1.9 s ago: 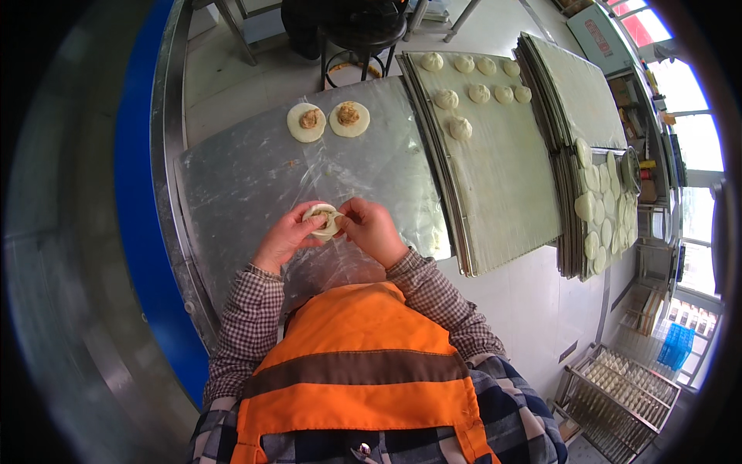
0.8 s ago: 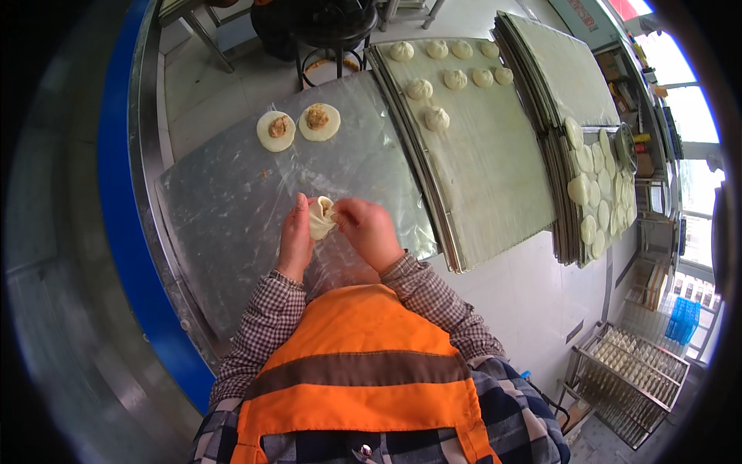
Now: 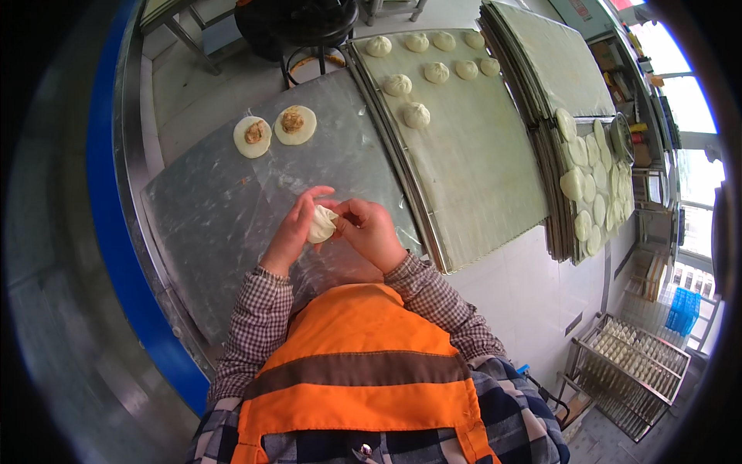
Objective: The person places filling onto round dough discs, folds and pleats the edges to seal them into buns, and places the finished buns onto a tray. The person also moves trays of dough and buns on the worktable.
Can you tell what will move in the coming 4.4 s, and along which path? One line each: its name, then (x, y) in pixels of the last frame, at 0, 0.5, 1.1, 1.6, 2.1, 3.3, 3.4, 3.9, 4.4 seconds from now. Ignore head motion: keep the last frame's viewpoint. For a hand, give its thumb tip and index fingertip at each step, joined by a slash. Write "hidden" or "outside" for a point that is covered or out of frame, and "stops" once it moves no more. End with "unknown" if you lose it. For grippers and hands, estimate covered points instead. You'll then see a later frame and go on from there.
pleated white bun: (322, 224) (325, 224) (325, 238) (392, 182) (450, 106) (450, 106) (450, 106) (450, 106) (423, 107)
dough disc with filling: (252, 136) (252, 136) (252, 136) (252, 136) (247, 147) (437, 175) (437, 175) (437, 175) (400, 176)
dough disc with filling: (294, 124) (294, 124) (294, 124) (294, 124) (294, 124) (285, 132) (275, 135) (443, 166) (463, 197)
left hand: (308, 195)/(334, 210) (312, 190)/(332, 210) (322, 193)/(348, 217) (346, 163)/(361, 162) (249, 142)/(235, 143) (282, 128)/(260, 122) (275, 132)/(261, 131) (437, 166)/(423, 149) (394, 228)/(384, 221)
right hand: (333, 225)/(336, 218) (337, 227)/(337, 215) (338, 253)/(332, 236) (386, 195)/(396, 165) (451, 137)/(460, 116) (468, 165)/(468, 152) (472, 166)/(473, 155) (526, 203)/(529, 194) (528, 200)/(529, 191)

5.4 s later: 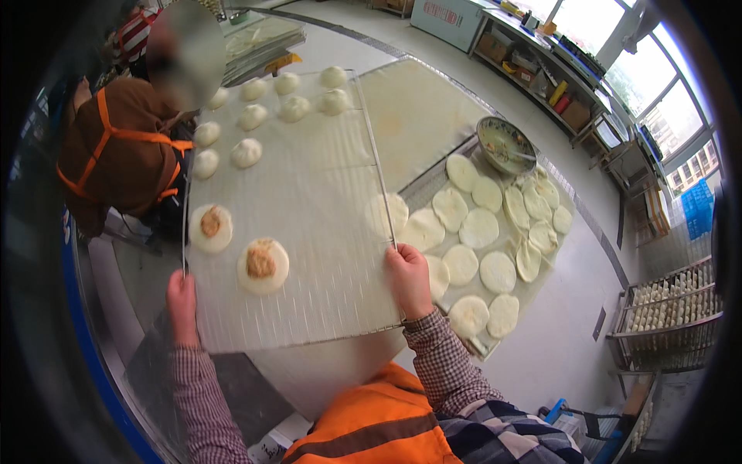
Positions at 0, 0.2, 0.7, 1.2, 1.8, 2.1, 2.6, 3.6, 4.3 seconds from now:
pleated white bun: (246, 152) (298, 97) (358, 84) hidden hidden hidden hidden hidden hidden
dough disc with filling: (210, 227) (251, 147) (311, 99) (328, 93) stops
dough disc with filling: (263, 266) (289, 186) (321, 131) (327, 119) stops
wire tray with white liner: (290, 203) (323, 150) (363, 128) (348, 122) (341, 129) stops
dough disc with filling: hidden hidden hidden hidden (81, 339) (81, 339) (105, 376) (144, 449) outside
dough disc with filling: hidden hidden hidden hidden (72, 308) (72, 308) (72, 308) (130, 410) (161, 374)
left hand: (186, 275)/(185, 271) (213, 190)/(212, 193) (257, 128)/(249, 127) (285, 178)/(282, 170) (140, 401)/(145, 401) (125, 411)/(128, 410) (102, 369)/(94, 367) (160, 452)/(149, 447) outside
right hand: (390, 247)/(383, 254) (405, 197)/(399, 203) (405, 170)/(399, 170) (385, 175)/(382, 173) (356, 196)/(356, 182) (177, 351)/(176, 345) (104, 364)/(106, 361) (124, 413)/(121, 399) (158, 375)/(161, 371)

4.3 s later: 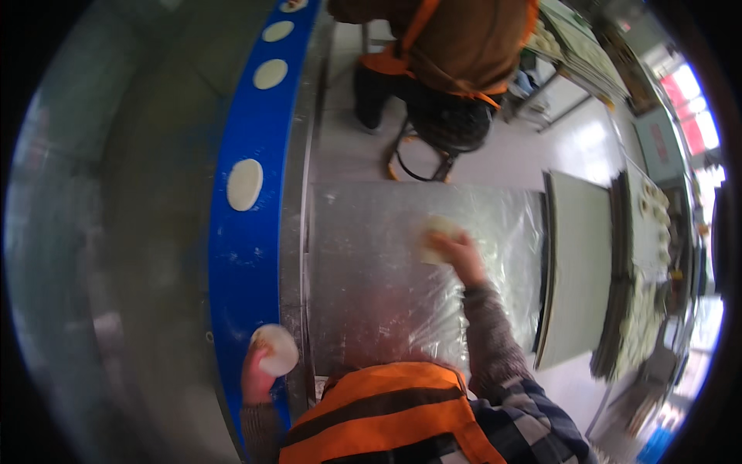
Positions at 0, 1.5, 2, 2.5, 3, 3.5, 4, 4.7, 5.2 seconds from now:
dough disc with filling: (275, 349) (460, 236) stops
dough disc with filling: (438, 240) (529, 230) stops
plain dough disc: (245, 184) (256, 380) (231, 251) (232, 270) (274, 190) (472, 244) hidden hidden hidden
plain dough disc: (270, 73) (229, 242) (210, 253) (211, 272) (265, 193) (498, 249) hidden hidden hidden
plain dough disc: (277, 31) (277, 31) (244, 212) (211, 272) (269, 192) (483, 246) hidden hidden hidden
dough disc with filling: (293, 5) (293, 5) (293, 5) (293, 5) (234, 282) (274, 320) (326, 360) (408, 242) (408, 242)
plain dough disc: hidden (239, 64) (239, 64) (239, 64) (250, 193) (510, 251) hidden hidden hidden
dough disc with filling: hidden (135, 118) (135, 118) (135, 118) (135, 118) (135, 118) (135, 118) (241, 348) (265, 390)
round dough disc: hidden hidden hidden hidden hidden (371, 82) (371, 82) (371, 82) (236, 298)
left hand: (267, 348)/(269, 333) (256, 386)/(250, 374) (213, 269)/(210, 247) (208, 278)/(200, 269) (245, 292)/(233, 287) (277, 317)/(271, 311) (306, 320)/(310, 312) (273, 342)/(251, 331) (274, 415)/(265, 411)
right hand: (436, 238)/(431, 234) (240, 226)/(232, 211) (247, 211)/(256, 199) (220, 257)/(218, 238) (261, 188)/(269, 181) (485, 242)/(494, 227) (641, 309)/(641, 308) (388, 229)/(381, 219) (253, 273)/(237, 266)

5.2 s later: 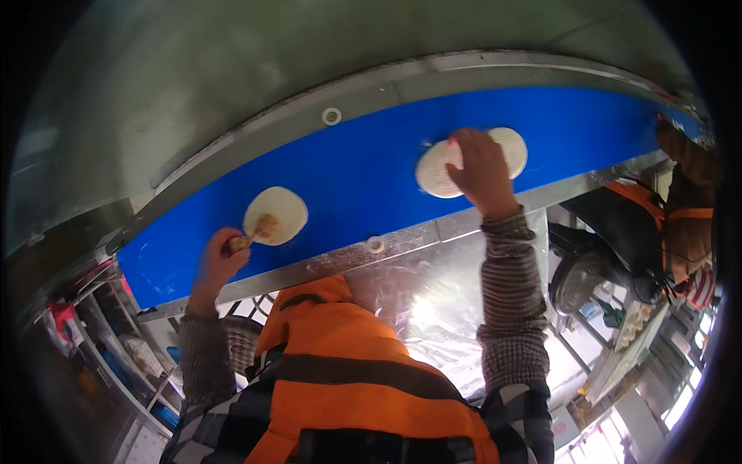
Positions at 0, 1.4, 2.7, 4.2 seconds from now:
dough disc with filling: (276, 216) (211, 268) (457, 291) (457, 291)
round dough disc: (443, 169) (503, 268) stops
plain dough disc: (506, 152) (506, 152) (365, 279) (489, 148)
plain dough disc: hidden hidden (660, 219) (533, 159)
left hand: (250, 248)/(243, 230) (201, 282)/(204, 260) (354, 306)/(360, 283) (495, 156)/(506, 130)
right hand: (452, 161)/(458, 139) (515, 262)/(530, 254) (404, 330)/(406, 309) (513, 157)/(522, 148)

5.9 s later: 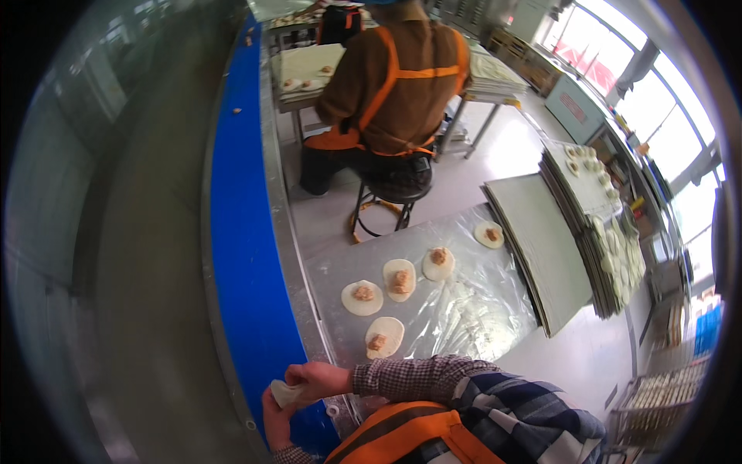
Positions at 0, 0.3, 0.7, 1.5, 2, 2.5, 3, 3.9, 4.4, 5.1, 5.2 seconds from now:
plain dough disc: (285, 393) (351, 365) (507, 310) (598, 223) (618, 225) (631, 246) (624, 265) hidden hidden hidden hidden
plain dough disc: (285, 393) (402, 363) (559, 298) (597, 224) (615, 225) (628, 247) (624, 266) (610, 252) (638, 268) (635, 265) hidden
plain dough disc: (285, 393) (366, 362) (523, 303) (601, 223) (606, 222) (606, 222) (606, 222) (606, 222) (606, 222) (606, 222) hidden
plain dough disc: (285, 393) (368, 362) (525, 303) (601, 223) (606, 222) (606, 222) (606, 222) (606, 222) (606, 222) (606, 222) hidden
left hand: (297, 399)/(278, 384) (327, 368)/(335, 352) (500, 318)/(493, 301) (504, 327)/(496, 324) (507, 324)/(499, 322) (550, 272)/(551, 274) (613, 254)/(615, 264) (594, 249)/(587, 248) (619, 278)/(617, 279) (618, 273)/(616, 266) (615, 266)/(613, 260)
right hand: (298, 402)/(292, 383) (352, 349)/(340, 338) (517, 308)/(509, 295) (602, 224)/(607, 222) (627, 227)/(625, 225) (636, 241)/(635, 239) (627, 262)/(626, 256) (618, 246)/(618, 236) (632, 261)/(630, 258) (621, 243)/(621, 239) (608, 224)/(608, 225)

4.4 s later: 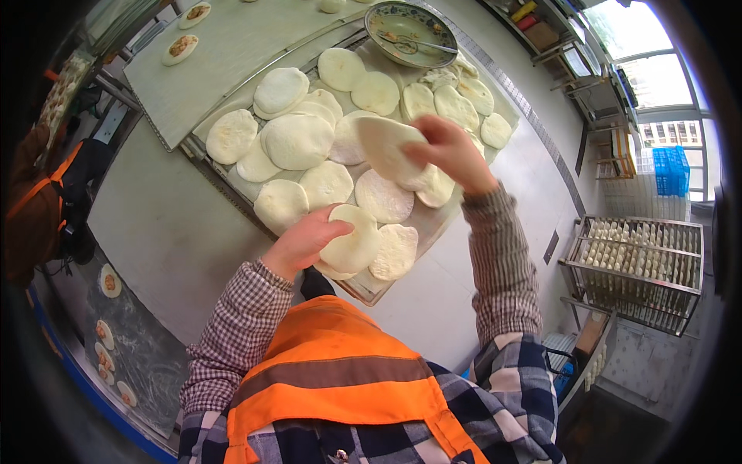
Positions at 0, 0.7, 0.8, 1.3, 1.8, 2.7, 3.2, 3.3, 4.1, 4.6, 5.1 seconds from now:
dough disc with filling: (126, 393) (126, 393) (126, 393) (126, 393) (126, 393) (128, 387) (128, 404) (128, 406) (126, 411) (142, 408) (151, 406)
left hand: (349, 224)/(361, 213) (341, 212)/(339, 189) (319, 204)/(316, 183) (202, 306)/(199, 298) (177, 400)/(176, 394) (133, 382)/(131, 382) (128, 399)/(130, 388) (129, 399)/(130, 389) (126, 404)/(126, 392) (140, 407)/(136, 395) (150, 404)/(149, 393)
right hand: (409, 151)/(403, 141) (361, 110)/(364, 97) (319, 78)/(328, 76) (352, 39)/(351, 36) (172, 259)/(172, 256) (140, 372)/(139, 367) (124, 387)/(125, 381) (126, 391)/(125, 385) (124, 398)/(123, 394) (135, 397)/(133, 396) (146, 398)/(145, 395)

